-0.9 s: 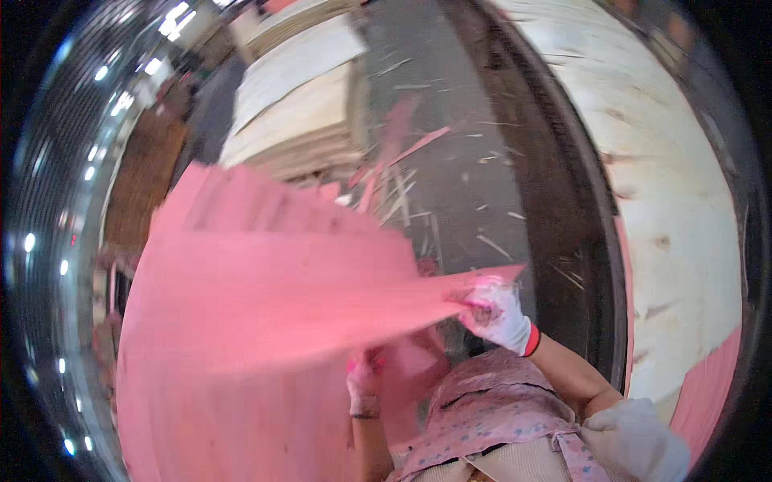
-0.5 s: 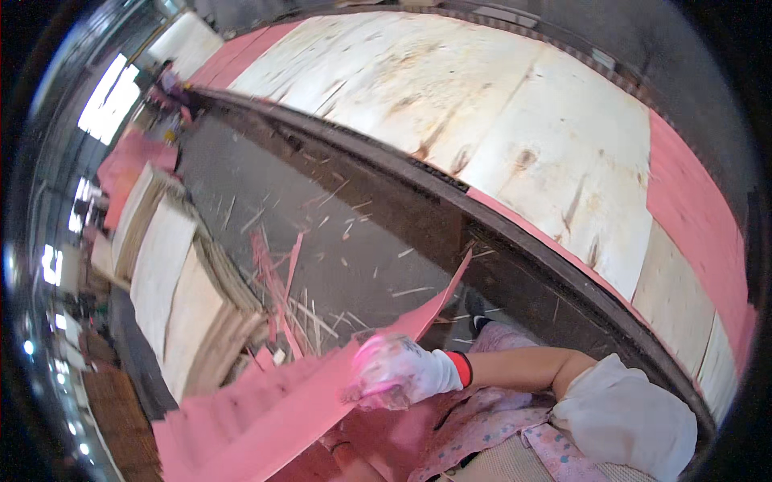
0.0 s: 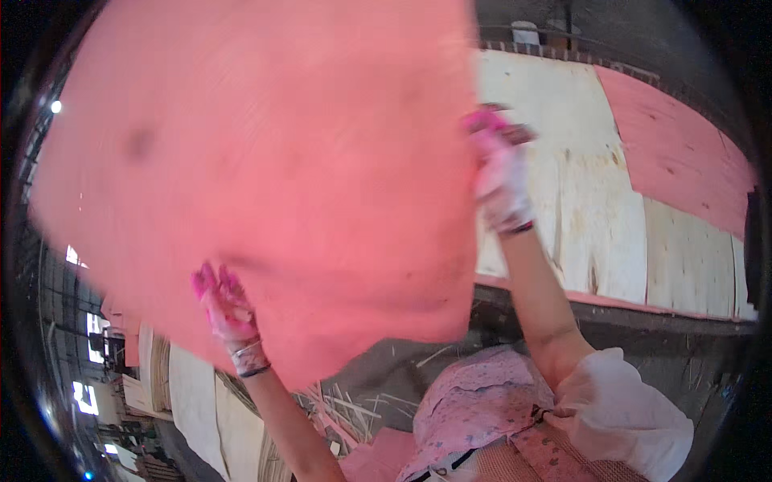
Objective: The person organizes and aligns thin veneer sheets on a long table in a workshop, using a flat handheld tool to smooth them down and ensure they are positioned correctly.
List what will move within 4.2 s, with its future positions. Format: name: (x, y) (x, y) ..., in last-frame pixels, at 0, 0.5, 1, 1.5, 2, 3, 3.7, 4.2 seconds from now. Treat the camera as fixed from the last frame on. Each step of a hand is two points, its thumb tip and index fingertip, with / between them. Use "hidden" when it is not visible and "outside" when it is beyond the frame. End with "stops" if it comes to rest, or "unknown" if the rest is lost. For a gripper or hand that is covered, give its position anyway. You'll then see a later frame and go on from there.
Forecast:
pink veneer sheet: (277, 169) (409, 162) (415, 180) (435, 176) (519, 126) (528, 116) (501, 115) (485, 113)
flat dark handheld tool: (513, 133) (472, 242) (448, 295) (485, 254) (575, 183) (561, 190) (563, 211) (570, 210)
left hand: (214, 301)/(202, 279) (341, 294)/(353, 291) (326, 263)/(345, 265) (332, 261)/(332, 269) (386, 251)/(389, 267) (412, 164)/(414, 168) (427, 171)/(426, 177) (433, 173)/(435, 179)
right hand: (485, 125)/(479, 116) (533, 236)/(526, 230) (483, 261)/(476, 265) (492, 232)/(494, 242) (570, 169)/(572, 169) (571, 181)/(575, 182) (579, 201)/(580, 200) (590, 192)/(585, 195)

